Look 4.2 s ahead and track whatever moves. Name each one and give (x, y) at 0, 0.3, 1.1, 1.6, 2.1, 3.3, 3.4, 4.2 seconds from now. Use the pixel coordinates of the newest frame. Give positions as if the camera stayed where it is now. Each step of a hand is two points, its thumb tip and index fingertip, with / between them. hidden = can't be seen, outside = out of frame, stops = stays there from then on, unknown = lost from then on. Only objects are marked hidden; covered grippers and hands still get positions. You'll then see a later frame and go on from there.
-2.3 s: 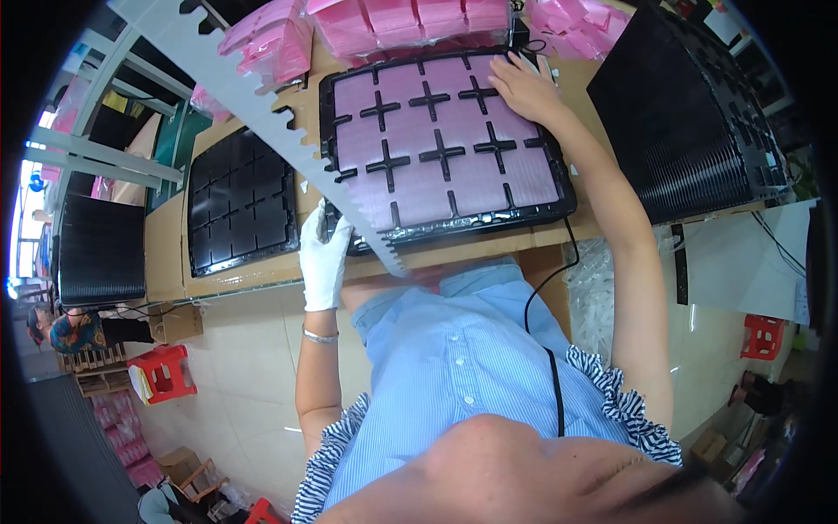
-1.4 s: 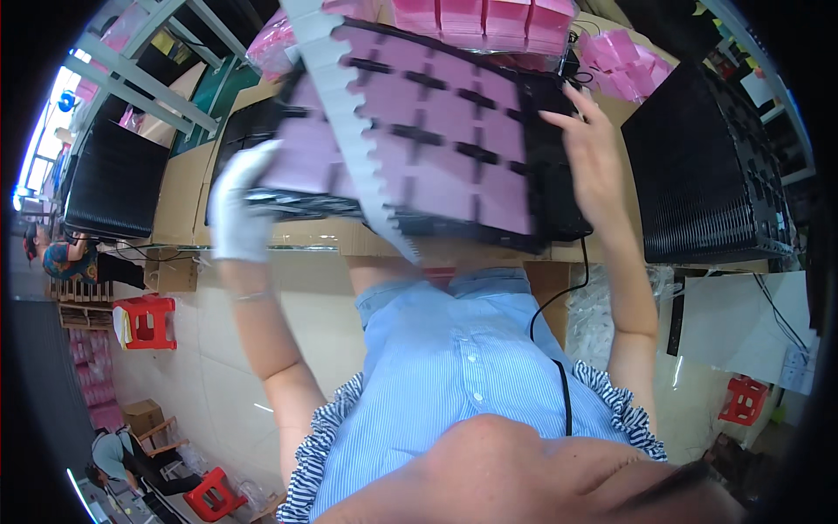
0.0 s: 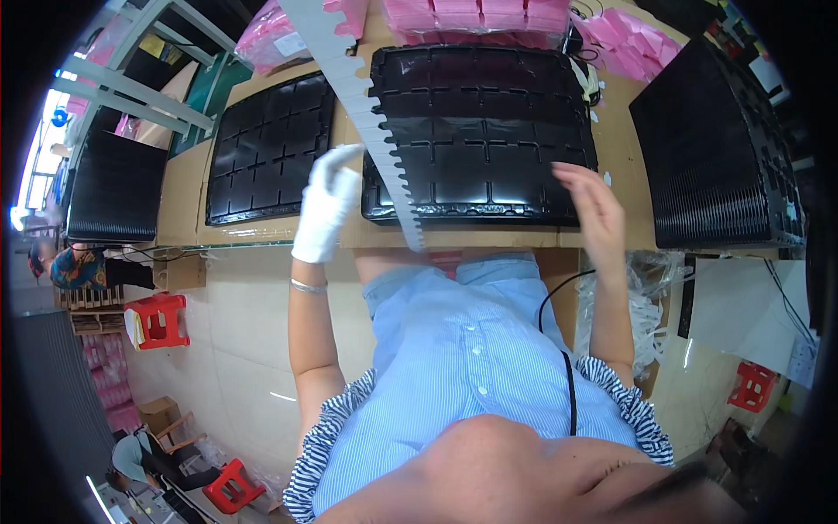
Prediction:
long white adhesive tab strip: (363, 111) (284, 142) (375, 123) (316, 113) (327, 117) (323, 138) (323, 138) (396, 115)
left hand: (372, 176)/(362, 161) (360, 188)/(366, 182) (368, 177)/(368, 180) (377, 180)/(374, 185) (376, 178)/(373, 182) (361, 187)/(356, 193) (361, 186)/(356, 193) (396, 166)/(389, 173)
right hand: (574, 185)/(558, 176) (429, 248)/(422, 227) (419, 211)/(419, 203) (409, 65)/(414, 60) (406, 70)/(412, 66) (416, 179)/(424, 170) (417, 179)/(424, 170) (421, 193)/(423, 188)

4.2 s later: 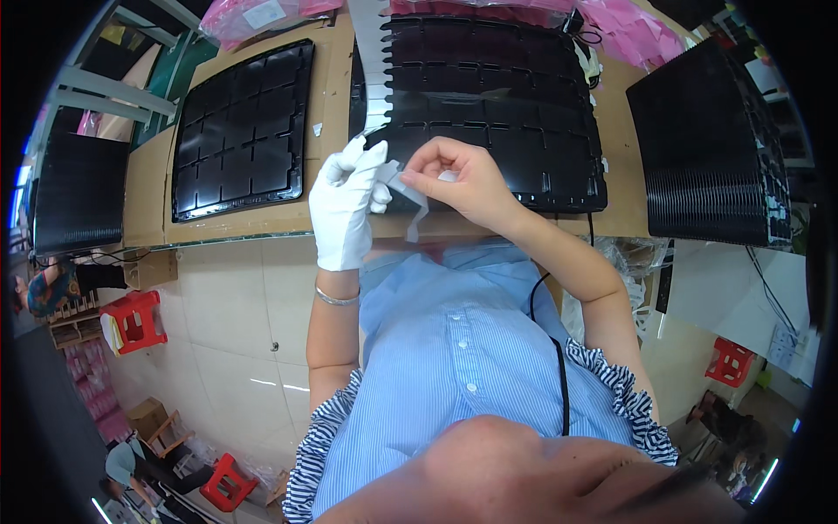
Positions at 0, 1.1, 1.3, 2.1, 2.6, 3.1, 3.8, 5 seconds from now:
long white adhesive tab strip: (377, 92) (333, 45) (333, 45) (425, 58) (415, 50) (401, 55) (282, 38) (282, 66)
left hand: (380, 151)/(370, 158) (395, 147)/(384, 149) (395, 143)/(383, 147) (474, 154)/(460, 160) (474, 160)/(456, 165) (458, 177)/(443, 181) (366, 264)/(346, 257) outside
right hand: (408, 181)/(410, 175) (541, 45)/(550, 44) (546, 57)/(548, 58) (511, 210)/(514, 202) (562, 167)/(571, 165) (611, 216)/(613, 217) (576, 89)/(575, 80) outside

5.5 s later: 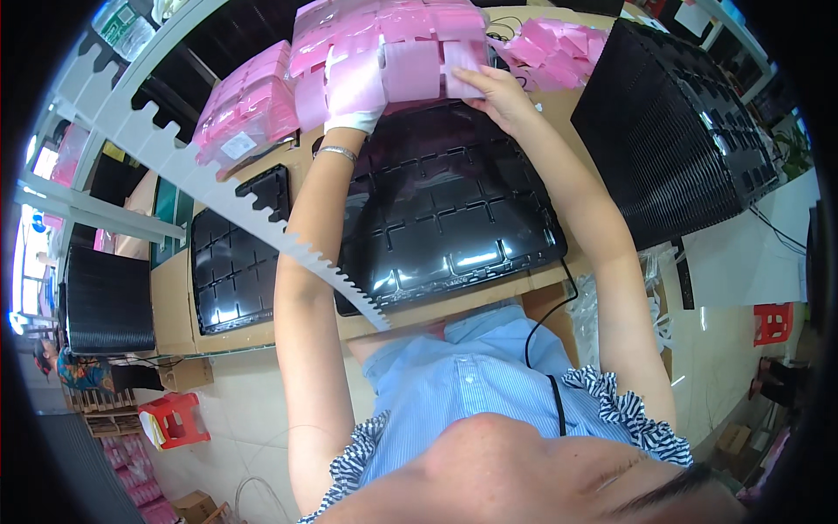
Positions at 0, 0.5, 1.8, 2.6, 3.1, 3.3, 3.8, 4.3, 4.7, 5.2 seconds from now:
black plastic tray: (439, 203) (439, 203) (439, 203) (439, 203) (439, 203) (439, 203) (439, 203) (439, 203) (421, 212) (155, 330)
pink slotted foam sheet: (393, 65) (414, 128) (428, 195) (428, 193) (428, 193) (428, 193) (428, 193) (428, 193) (423, 192) (155, 290)
left hand: (380, 69)/(382, 39) (295, 155)/(334, 151) (349, 271)/(326, 281) (365, 167)/(347, 146) (383, 182)/(379, 159) (391, 248)/(402, 221) (362, 302)/(365, 281) (364, 295)/(356, 267) (339, 265)/(320, 260) (80, 333)/(83, 309)
right hand: (460, 69)/(463, 63) (500, 169)/(495, 160) (530, 200)/(539, 180) (476, 129)/(472, 111) (474, 158)/(463, 136) (502, 217)/(483, 194) (540, 245)/(531, 231) (536, 237)/(528, 218) (548, 217)/(540, 187) (612, 200)/(598, 173)

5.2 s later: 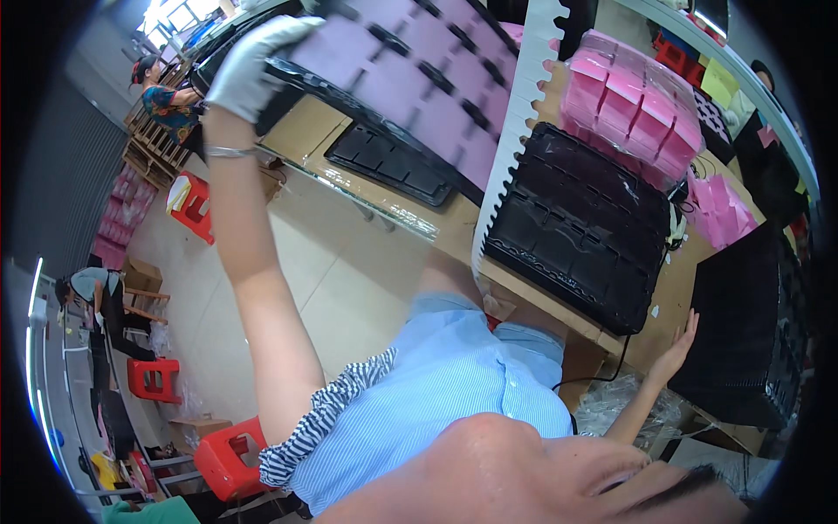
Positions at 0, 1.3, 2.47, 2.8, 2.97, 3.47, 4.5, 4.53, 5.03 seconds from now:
long white adhesive tab strip: (517, 118) (517, 118) (519, 164) (514, 150) (501, 138) (476, 138) (459, 148) stops
left hand: (305, 29)/(324, 23) (489, 177)/(479, 174) (507, 203)/(503, 201) (504, 206)/(501, 206) (501, 203)/(499, 202) (500, 202)/(498, 200) (477, 206)/(475, 205) (477, 206)/(475, 205) (485, 207)/(483, 199)
right hand: (690, 332)/(694, 309) (641, 286)/(636, 271) (554, 142)/(556, 141) (555, 145)/(560, 143) (555, 147)/(560, 144) (565, 156)/(561, 154) (515, 224)/(523, 222) (515, 224)/(523, 222) (534, 222)/(529, 219)

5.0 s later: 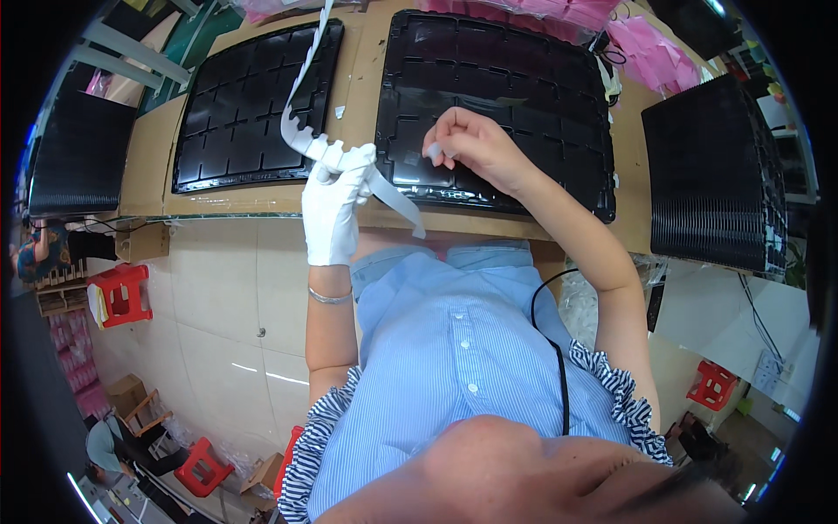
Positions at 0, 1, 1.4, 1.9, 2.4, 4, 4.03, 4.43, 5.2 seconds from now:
long white adhesive tab strip: (288, 115) (374, 11) (389, 5) (420, 19) (483, 63) (326, 88) (319, 83) (249, 74) outside
left hand: (365, 158)/(358, 147) (419, 122)/(416, 129) (419, 126)/(416, 133) (450, 134)/(435, 142) (488, 146)/(477, 150) (408, 238)/(407, 229) (406, 243)/(406, 234) (407, 262)/(407, 257) outside
right hand: (436, 148)/(427, 145) (566, 56)/(570, 57) (566, 57)/(573, 60) (562, 118)/(548, 117) (513, 185)/(521, 181) (602, 293)/(606, 288) (603, 283)/(605, 279) outside outside

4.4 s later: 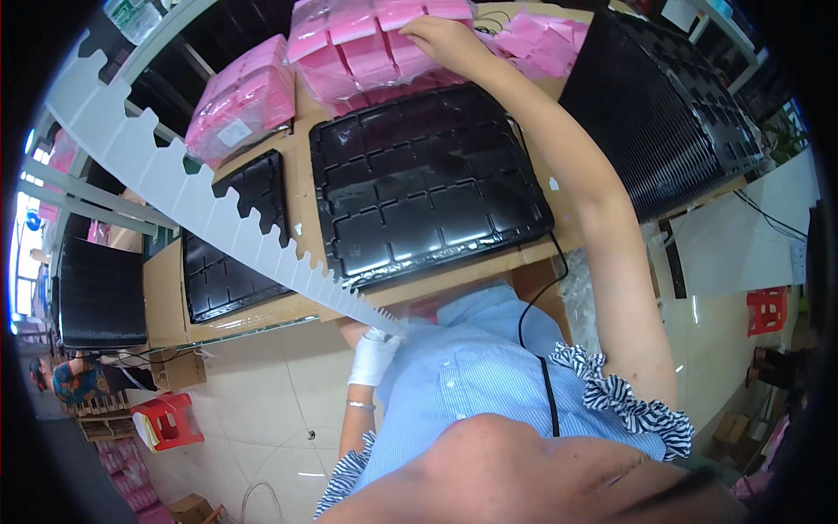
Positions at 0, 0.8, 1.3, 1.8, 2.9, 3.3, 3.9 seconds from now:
long white adhesive tab strip: (216, 223) (237, 151) stops
pink slotted foam sheet: hidden hidden (379, 48) (396, 70) (390, 89) (394, 104) (383, 105)
left hand: (401, 335)/(401, 331) (322, 112)/(320, 99) (382, 31)/(383, 37) (308, 108)/(313, 96) (338, 116)/(337, 113) (362, 126)/(354, 115) (327, 132)/(323, 135)
right hand: (411, 37)/(406, 31) outside (411, 83)/(406, 66) (486, 93)/(479, 90) (396, 131)/(399, 58) (330, 52)/(343, 32) (295, 76)/(287, 56)

